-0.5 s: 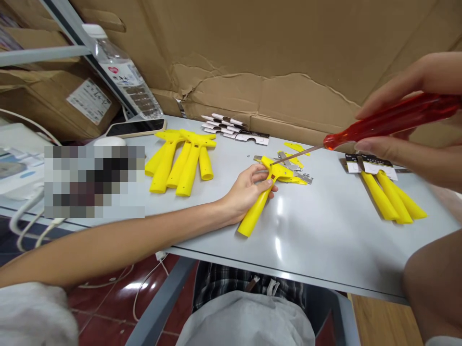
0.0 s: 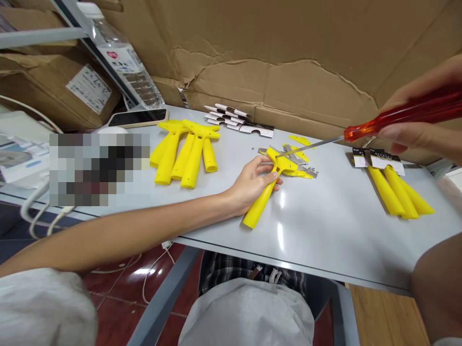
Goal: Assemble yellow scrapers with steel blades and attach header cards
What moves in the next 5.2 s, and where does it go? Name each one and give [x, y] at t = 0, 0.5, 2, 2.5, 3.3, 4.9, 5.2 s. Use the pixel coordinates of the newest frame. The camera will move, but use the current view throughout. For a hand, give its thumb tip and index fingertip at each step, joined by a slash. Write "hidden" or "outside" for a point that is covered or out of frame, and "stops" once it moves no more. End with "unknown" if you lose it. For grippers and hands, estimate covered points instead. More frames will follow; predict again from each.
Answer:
red-handled screwdriver: hidden [364, 181] [333, 170] [343, 178] stops
yellow scraper with blade: [266, 189] [267, 181] [272, 184] [282, 196] [292, 194] [300, 189] [299, 189]
black and white header card: [257, 130] [257, 130] [257, 130] [257, 130] [257, 130] [257, 130] [258, 140]
left hand: [279, 173]/[276, 164] [279, 166]/[277, 154] [292, 169]/[285, 163] [300, 179]/[281, 173] [284, 160]/[272, 155] [261, 141]/[256, 129] [252, 143]/[248, 129]

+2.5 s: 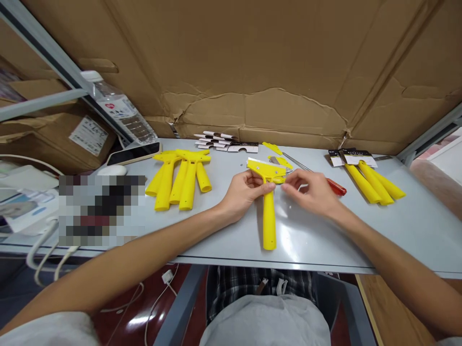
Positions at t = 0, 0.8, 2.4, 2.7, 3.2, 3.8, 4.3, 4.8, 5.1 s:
yellow scraper with blade: [269, 202] [278, 199] [284, 194] [283, 194] [295, 181] [325, 155] [311, 163] [314, 159] [316, 161]
black and white header card: [243, 148] [243, 148] [243, 148] [244, 156] [253, 142] [278, 168] [283, 177] [288, 171] [290, 169]
left hand: [279, 185]/[265, 183] [266, 171]/[257, 168] [246, 157]/[240, 148] [239, 160]/[234, 148] [247, 148]/[237, 131] [272, 183]/[270, 179] [282, 181]/[278, 176] [284, 175]/[279, 174] [284, 172]/[278, 171]
right hand: [280, 186]/[286, 187] [274, 197]/[267, 184] [279, 189]/[278, 181] [278, 190]/[278, 181] [290, 176]/[290, 168] [328, 143]/[335, 151] [311, 157]/[319, 157] [309, 157]/[318, 157] [309, 158]/[319, 163]

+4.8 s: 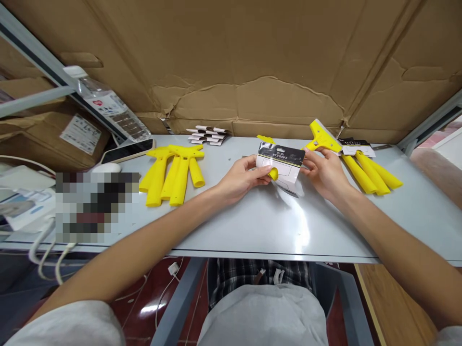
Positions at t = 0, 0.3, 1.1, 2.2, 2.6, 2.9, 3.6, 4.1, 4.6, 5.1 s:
yellow scraper with blade: [307, 150] [304, 152] [297, 154] hidden hidden hidden [264, 200] [260, 231] [272, 223] [267, 282]
black and white header card: [279, 163] [274, 162] [269, 173] [259, 163] [253, 157] [263, 158] [256, 158] [261, 190] [269, 181] [268, 205]
left hand: [275, 167]/[271, 166] [275, 164]/[270, 163] [280, 183]/[258, 156] [278, 173]/[252, 131] [265, 154]/[245, 137] [262, 155]/[247, 136] [259, 156]/[245, 148] [263, 183]/[261, 180] [258, 169]/[253, 172] [245, 215]/[245, 193]
right hand: [301, 148]/[311, 148] [300, 149]/[313, 154] [296, 152]/[308, 152] [296, 154]/[284, 155] [257, 204]/[256, 179] [260, 192]/[261, 184] [271, 179]/[276, 172] [276, 203]/[272, 195] [280, 186]/[274, 182] [293, 218]/[295, 188]

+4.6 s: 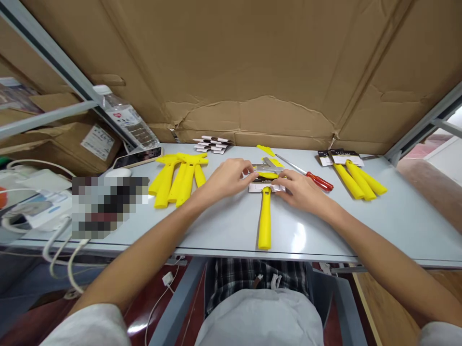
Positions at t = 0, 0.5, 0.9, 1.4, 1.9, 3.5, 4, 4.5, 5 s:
yellow scraper with blade: [266, 211] [261, 249] [261, 249] [261, 249] [261, 249] hidden [354, 176] [344, 181] [347, 175]
black and white header card: [266, 183] [264, 201] [264, 201] [264, 201] [264, 201] hidden [334, 159] [331, 160] [327, 154]
left hand: [257, 175]/[252, 178] [244, 217]/[245, 198] [247, 219]/[248, 199] [262, 235]/[269, 212] [249, 222]/[247, 201] [248, 223]/[246, 203] [249, 223]/[248, 203] [208, 173]/[205, 161] [197, 177]/[189, 168]
right hand: [276, 191]/[271, 187] [288, 220]/[290, 193] [285, 225]/[288, 198] stops

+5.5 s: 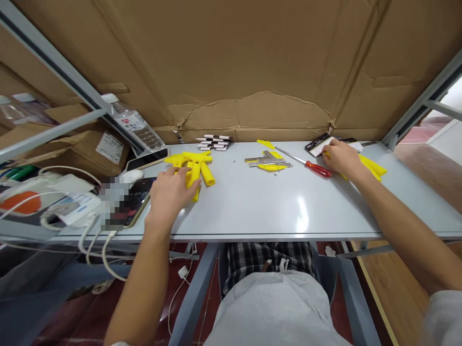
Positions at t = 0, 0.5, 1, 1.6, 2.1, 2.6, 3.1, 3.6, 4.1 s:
yellow scraper body: [193, 174] [191, 168] [214, 156] [258, 193] [256, 180] [257, 183] [259, 189] [258, 187] [259, 192]
left hand: [198, 178]/[189, 170] [202, 174]/[192, 167] [213, 164]/[214, 154] [274, 173]/[273, 179] [259, 161]/[255, 163] [260, 162]/[256, 161] [265, 171]/[261, 167] [265, 170]/[259, 166] [269, 175]/[263, 168]
right hand: [326, 154]/[323, 154] [311, 152]/[309, 151] [273, 152]/[273, 153] [267, 166]/[267, 159] [271, 146]/[264, 147] [297, 159]/[290, 160] [299, 161]/[292, 162] [287, 162]/[281, 160] [285, 161]/[279, 164]

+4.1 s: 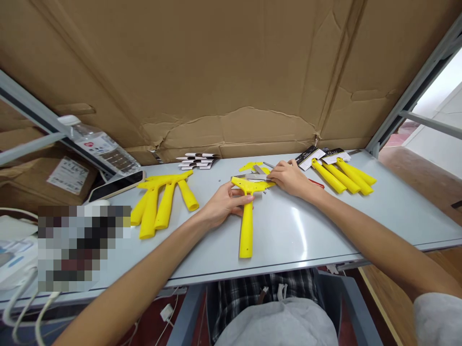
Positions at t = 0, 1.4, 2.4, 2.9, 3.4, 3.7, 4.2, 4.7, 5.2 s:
yellow scraper body: [248, 216] [246, 223] [247, 229] [246, 220] [249, 222] [249, 224] [249, 224] [234, 224] [234, 226]
steel blade strip: [264, 178] [265, 199] [269, 205] [260, 192] [256, 182] [252, 185] [249, 185] stops
left hand: [258, 197]/[251, 188] [259, 197]/[257, 191] [262, 200]/[257, 197] [256, 190]/[251, 188] [259, 197]/[257, 189] [260, 198]/[257, 190] [260, 196]/[256, 187] [249, 186]/[247, 190] [254, 187]/[247, 190]
right hand: [274, 177]/[268, 180] [270, 183]/[265, 186] [258, 198]/[251, 189] [275, 198]/[271, 194] [271, 188]/[269, 184] [266, 189]/[264, 186] [264, 191]/[263, 188] [259, 195]/[258, 191] [256, 195]/[258, 191]

